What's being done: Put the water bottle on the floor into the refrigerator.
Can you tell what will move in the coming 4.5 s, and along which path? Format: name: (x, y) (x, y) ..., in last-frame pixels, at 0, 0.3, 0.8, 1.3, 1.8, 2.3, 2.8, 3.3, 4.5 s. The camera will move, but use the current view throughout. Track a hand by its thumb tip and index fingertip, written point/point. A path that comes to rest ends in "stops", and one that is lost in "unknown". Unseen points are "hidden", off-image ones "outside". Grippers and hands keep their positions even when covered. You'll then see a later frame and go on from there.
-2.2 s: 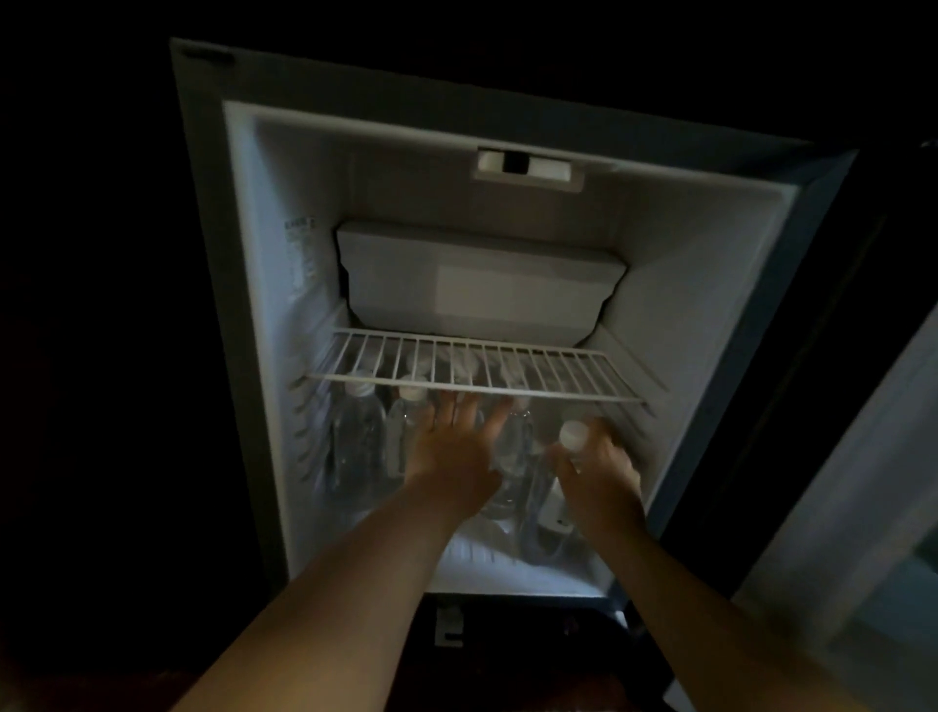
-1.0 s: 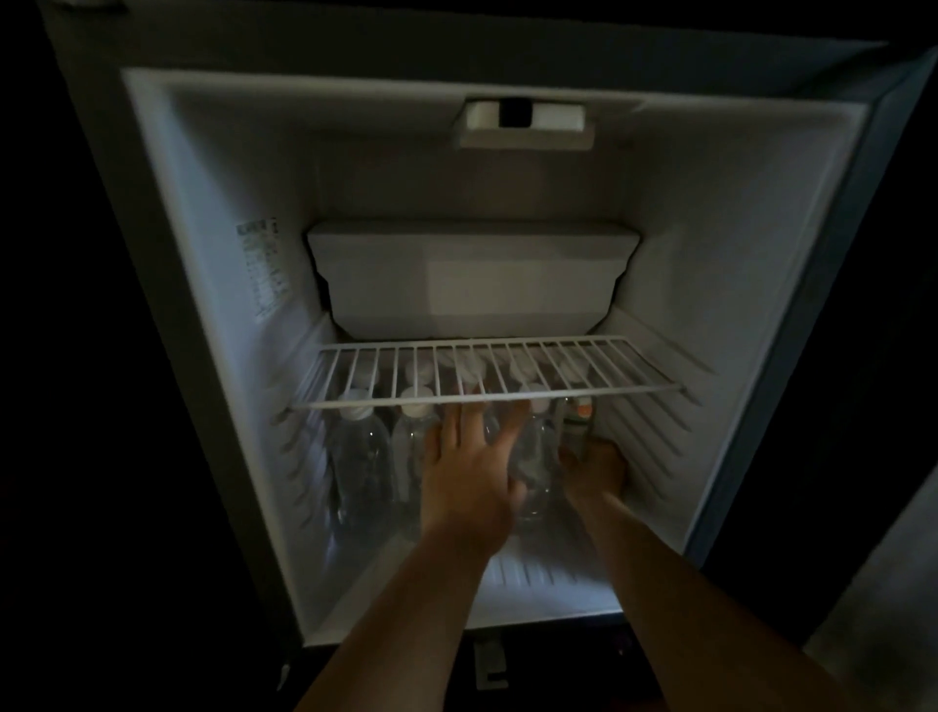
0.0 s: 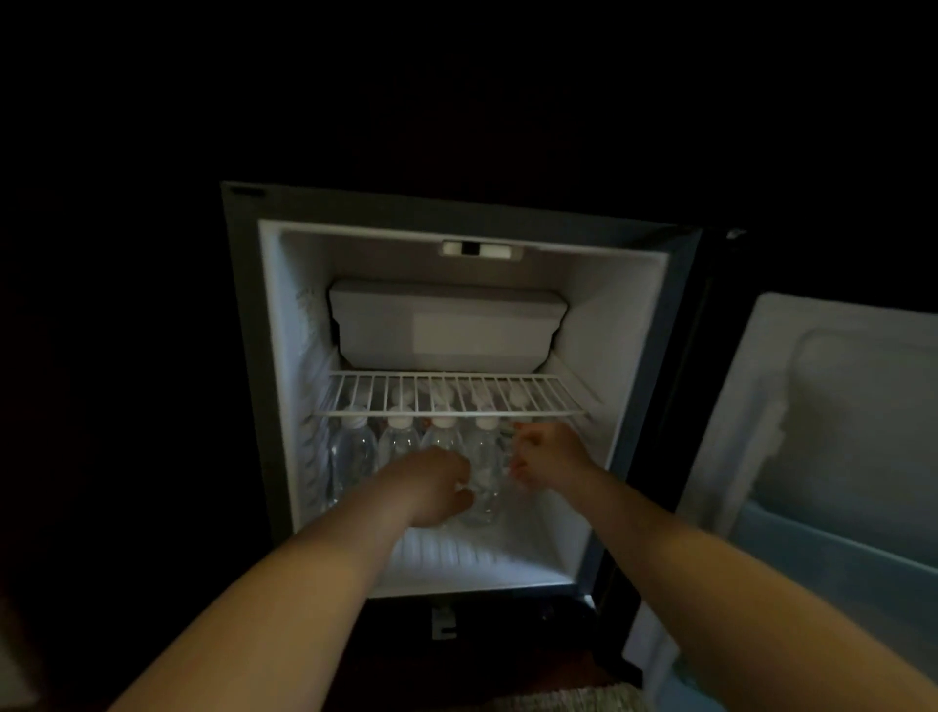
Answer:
left hand: (475, 490)/(471, 474) (545, 484)/(520, 492) outside unknown
right hand: (520, 445)/(508, 456) (570, 441)/(565, 458) outside unknown

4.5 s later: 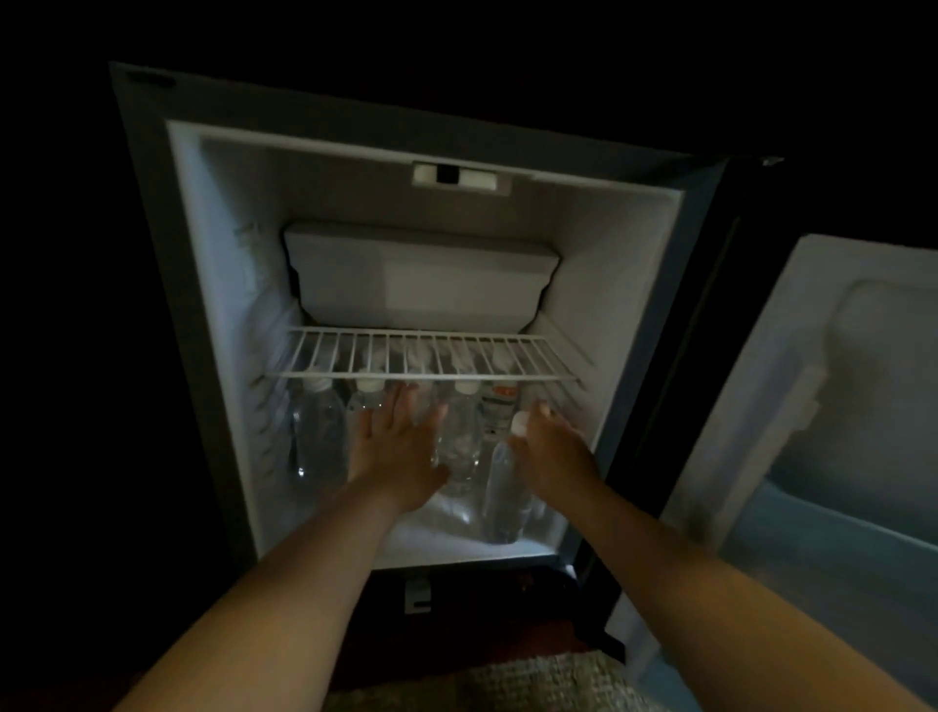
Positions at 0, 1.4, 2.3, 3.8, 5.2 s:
clear water bottle with white cap: (509, 482) (504, 431) stops
left hand: (453, 458)/(446, 388) (462, 443)/(456, 376) (506, 503)/(478, 495) unknown
right hand: (512, 428)/(527, 419) (504, 459)/(512, 469) (571, 519)/(568, 511) unknown

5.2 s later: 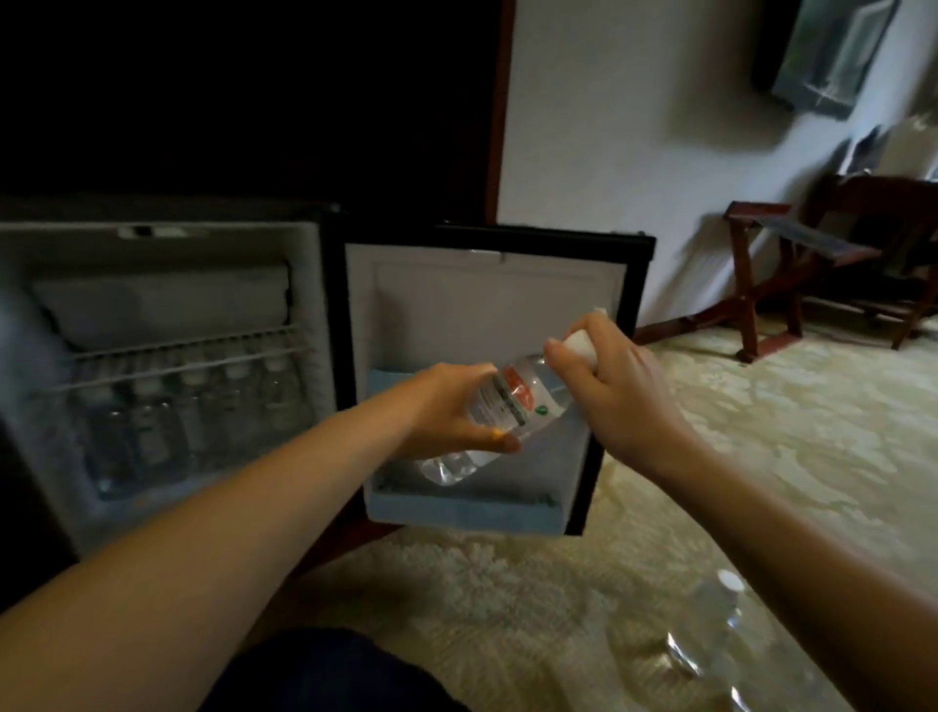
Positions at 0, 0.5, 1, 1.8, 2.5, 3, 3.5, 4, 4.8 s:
clear water bottle with white cap: (506, 410) (269, 314) (124, 288) (72, 299) (51, 300) stops
left hand: (521, 443)/(515, 397) (289, 352)/(288, 305) (158, 317)/(147, 302) (92, 321)/(53, 307) (75, 362)/(36, 329) (73, 356)/(82, 346) (141, 401)/(153, 413) (369, 447)/(365, 452) (683, 601)/(656, 602)
right hand: (547, 339)/(566, 355) (254, 248)/(288, 253) (85, 226)/(116, 218) (44, 283)/(67, 266) (23, 275)/(49, 275) (77, 313)/(93, 321) (196, 388)/(200, 388) (409, 439)/(410, 438) (723, 575)/(714, 551)

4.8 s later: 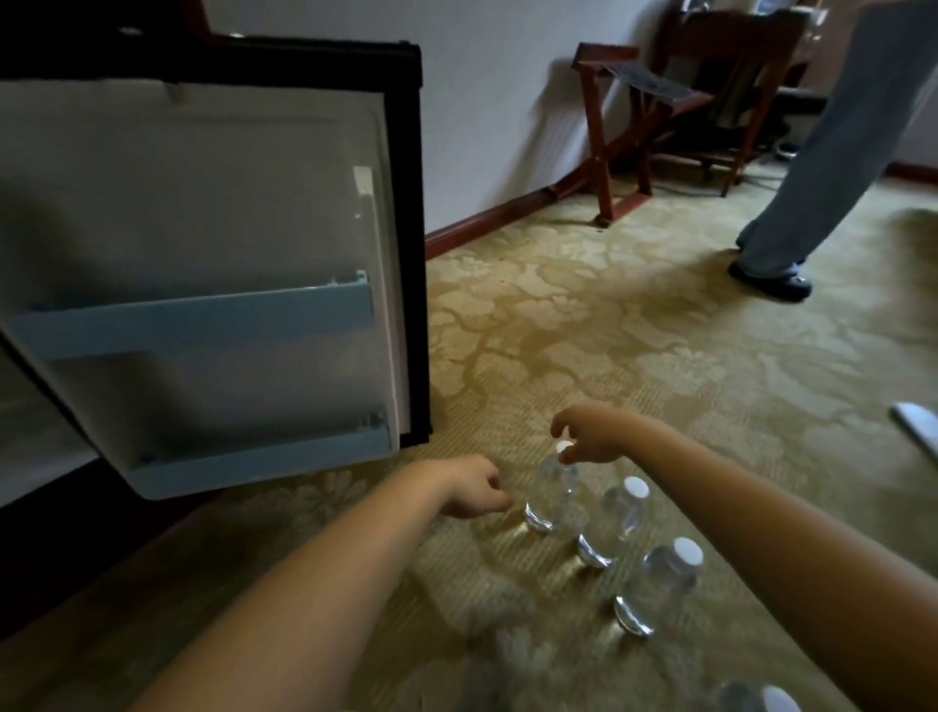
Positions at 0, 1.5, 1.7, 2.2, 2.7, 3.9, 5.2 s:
clear water bottle with white cap: (551, 490) (361, 365) (146, 313) outside outside outside outside
left hand: (512, 498)/(492, 502) (401, 416)/(408, 345) (265, 370)/(260, 304) outside outside outside outside
right hand: (556, 455)/(552, 430) (377, 291)/(393, 280) (196, 209)/(233, 199) outside outside outside outside

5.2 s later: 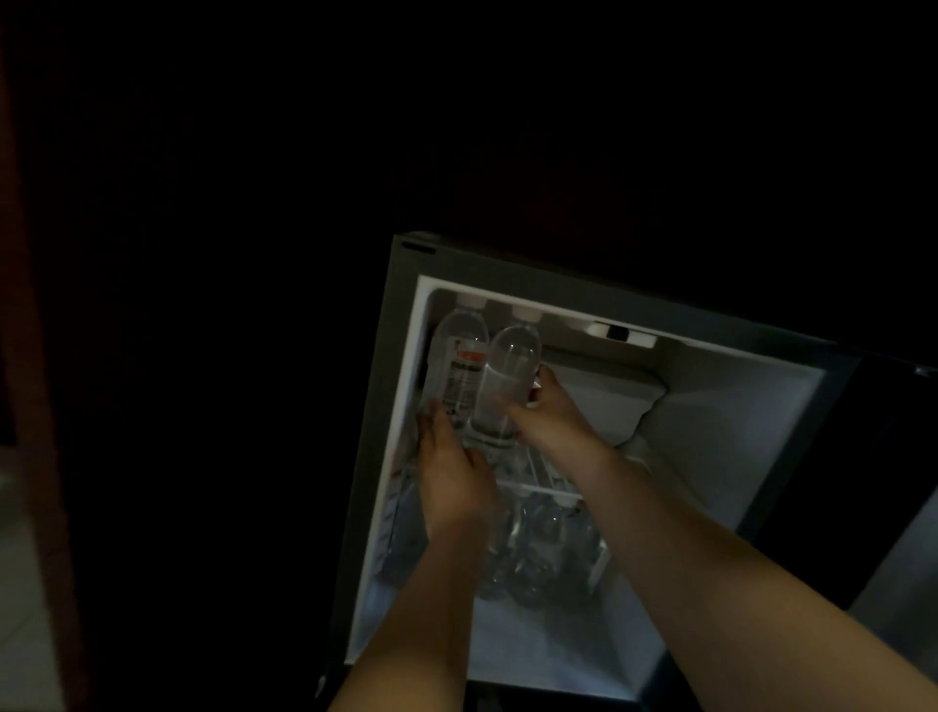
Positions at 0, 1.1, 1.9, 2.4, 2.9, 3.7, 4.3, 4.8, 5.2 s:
clear water bottle with white cap: hidden hidden hidden hidden hidden hidden hidden (916, 497) (713, 422)
left hand: (463, 448)/(431, 396) outside unknown
right hand: (487, 394)/(511, 370) outside unknown

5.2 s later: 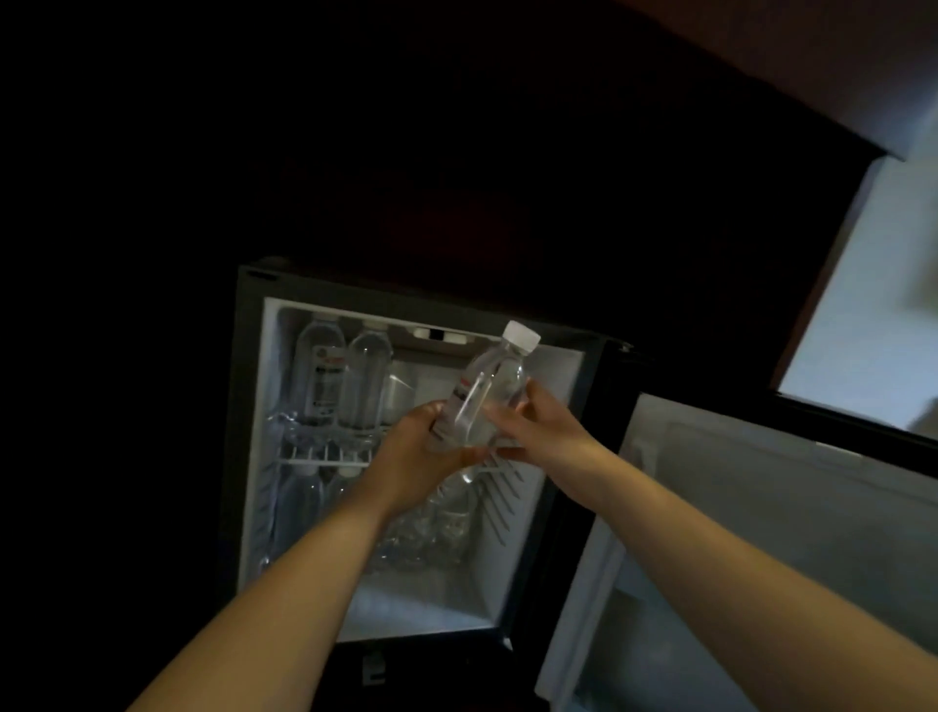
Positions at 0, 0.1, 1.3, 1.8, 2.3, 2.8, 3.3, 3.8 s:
clear water bottle with white cap: (484, 392) (471, 395) (417, 386) stops
left hand: (489, 447)/(485, 428) (479, 444)/(462, 415) (387, 431)/(349, 392) (389, 433)/(348, 391) (385, 442)/(354, 402) (430, 480)/(417, 490) (519, 565)/(490, 584) outside
right hand: (477, 398)/(483, 383) (468, 396)/(470, 387) (406, 362)/(420, 369) (399, 365)/(413, 361) (405, 367)/(416, 356) (451, 493)/(446, 495) (607, 581)/(599, 577) outside

